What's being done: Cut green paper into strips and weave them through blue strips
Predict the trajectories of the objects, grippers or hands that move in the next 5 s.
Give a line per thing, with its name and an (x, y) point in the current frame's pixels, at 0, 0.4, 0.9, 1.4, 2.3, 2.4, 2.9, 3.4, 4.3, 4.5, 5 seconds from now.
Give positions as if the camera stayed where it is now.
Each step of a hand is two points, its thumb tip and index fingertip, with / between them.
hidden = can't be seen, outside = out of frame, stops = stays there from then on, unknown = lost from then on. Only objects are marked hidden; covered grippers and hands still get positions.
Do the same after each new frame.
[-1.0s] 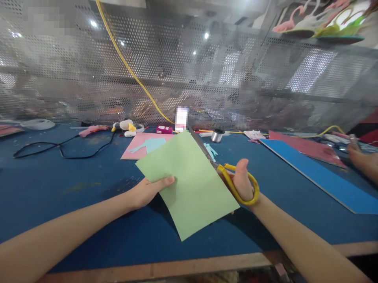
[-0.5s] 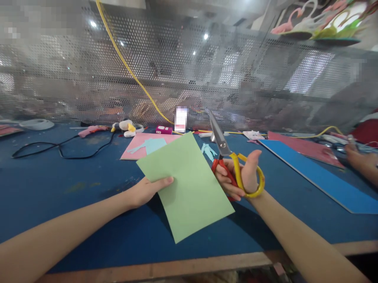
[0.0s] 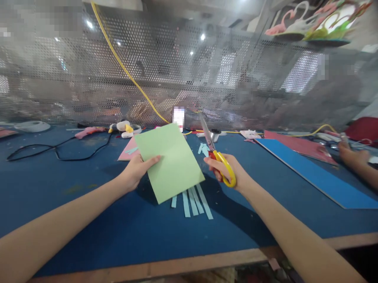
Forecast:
scissors with red and yellow handles: (214, 153) (223, 164) stops
light green paper sheet: (169, 161) (149, 148) (166, 159) (169, 165) (170, 166) (170, 166) (170, 166) (170, 165) (170, 164) (173, 166) (187, 154)
left hand: (161, 157)/(160, 152) (143, 147)/(144, 145) (155, 156)/(157, 153) (161, 161)/(164, 157) (168, 167)/(168, 165) (168, 167)/(168, 164) (168, 168)/(168, 165) (167, 167)/(167, 164) (167, 167)/(167, 163) (168, 169)/(169, 163) (158, 154)/(161, 154)
right hand: (205, 159)/(209, 166) (223, 171)/(230, 173) (203, 157)/(197, 150) (190, 175)/(189, 156) (194, 172)/(190, 154) (193, 173)/(190, 154) (189, 178)/(190, 156) (190, 178)/(192, 155) (189, 174)/(187, 162) (192, 167)/(194, 169) (204, 156)/(207, 160)

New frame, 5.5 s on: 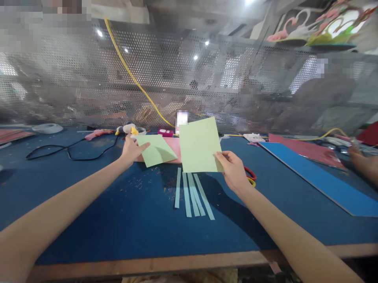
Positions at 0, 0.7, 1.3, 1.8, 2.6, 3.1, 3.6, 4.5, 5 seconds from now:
light green paper sheet: (200, 146) (182, 158) (186, 161) (188, 159) (187, 173) (186, 167) (190, 180) stops
left hand: (150, 144)/(139, 135) (171, 165)/(168, 158) (176, 179)/(167, 152) (176, 171)/(173, 172) (175, 172)/(171, 161) (177, 172)/(173, 163) (175, 171)/(179, 166) (178, 174)/(181, 181) (178, 173)/(179, 183)
right hand: (215, 152)/(216, 155) (204, 165)/(202, 146) (202, 162)/(198, 164) (200, 162)/(201, 157) (198, 165)/(198, 165) (204, 161)/(195, 158) (194, 169)/(191, 167) stops

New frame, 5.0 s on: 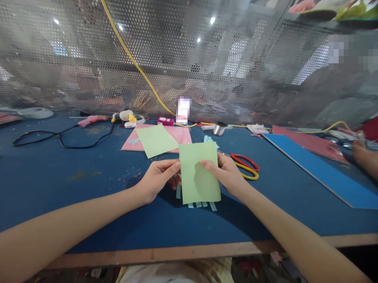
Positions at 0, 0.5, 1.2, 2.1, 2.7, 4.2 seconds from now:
light green paper sheet: (200, 173) (200, 173) (200, 173) (199, 173) (196, 185) (199, 196)
left hand: (183, 164)/(184, 175) (182, 165)/(188, 165) (183, 165)/(187, 163) (182, 164)/(180, 168) (181, 170)/(175, 176) (181, 162)/(184, 159)
right hand: (202, 161)/(199, 157) (202, 162)/(198, 157) (201, 162)/(199, 158) (201, 162)/(198, 158) (203, 159)/(202, 165) (204, 164)/(204, 170)

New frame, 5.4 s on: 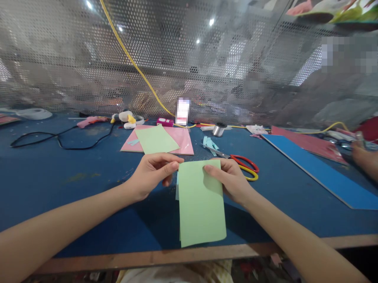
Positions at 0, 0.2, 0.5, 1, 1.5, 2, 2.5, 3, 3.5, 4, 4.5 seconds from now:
light green paper sheet: (201, 201) (201, 199) (200, 197) (199, 194) (198, 193) (195, 196) (187, 189) (193, 184) (190, 179) (191, 178) (194, 175)
left hand: (179, 164)/(182, 162) (179, 161)/(181, 161) (179, 161)/(180, 164) (181, 164)/(180, 168) (181, 164)/(180, 167) (176, 162)/(173, 169) (171, 159)/(168, 166) (179, 162)/(174, 170) (177, 162)/(171, 168) (174, 158)/(171, 167) (177, 161)/(176, 167)
right hand: (204, 166)/(206, 174) (205, 166)/(206, 174) (204, 164)/(205, 171) (204, 164)/(206, 171) (202, 163)/(204, 170) (205, 158)/(205, 171) (198, 163)/(204, 175) (204, 159)/(208, 173) stops

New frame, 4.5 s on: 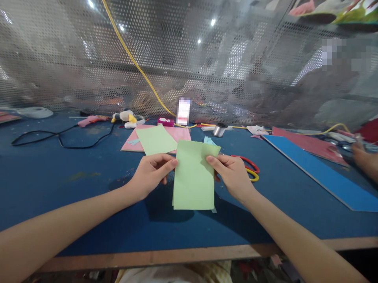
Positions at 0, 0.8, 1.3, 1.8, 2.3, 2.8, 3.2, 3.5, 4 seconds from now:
light green paper sheet: (195, 175) (194, 181) (190, 171) (189, 171) (185, 164) (182, 155) (179, 155) (176, 154) (187, 175)
left hand: (178, 160)/(177, 166) (178, 167)/(168, 184) (174, 162)/(165, 180) (181, 165)/(174, 184) (176, 160)/(171, 182) (172, 154)/(166, 174) (169, 152)/(158, 168) (167, 152)/(157, 167) (186, 171)/(187, 173)
right hand: (207, 157)/(210, 171) (205, 159)/(210, 174) (201, 162)/(202, 174) (199, 164)/(202, 176) (198, 164)/(204, 178) (199, 161)/(204, 175) (196, 168)/(204, 179) (210, 152)/(211, 175) (202, 165)/(203, 180)

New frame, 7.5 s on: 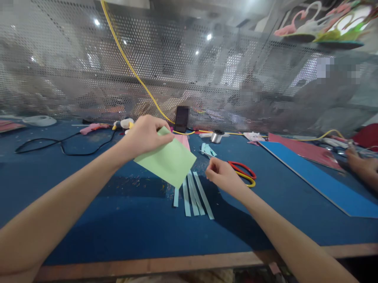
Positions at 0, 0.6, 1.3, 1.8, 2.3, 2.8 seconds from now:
scissors with red and yellow handles: (233, 168) (233, 168) (233, 168) (226, 167) (223, 142) (206, 175)
light green paper sheet: (168, 160) (179, 168) (187, 163) (176, 156) (166, 149) (160, 148)
left hand: (171, 137)/(168, 141) (174, 131)/(172, 137) (190, 168)/(188, 165) (177, 157)/(175, 167) (166, 151)/(166, 155) (165, 149)/(164, 156)
right hand: (205, 172)/(209, 173) (195, 176)/(197, 189) (220, 156)/(217, 171) (232, 175)/(234, 174) (218, 143)/(216, 158) (241, 162)/(215, 205)

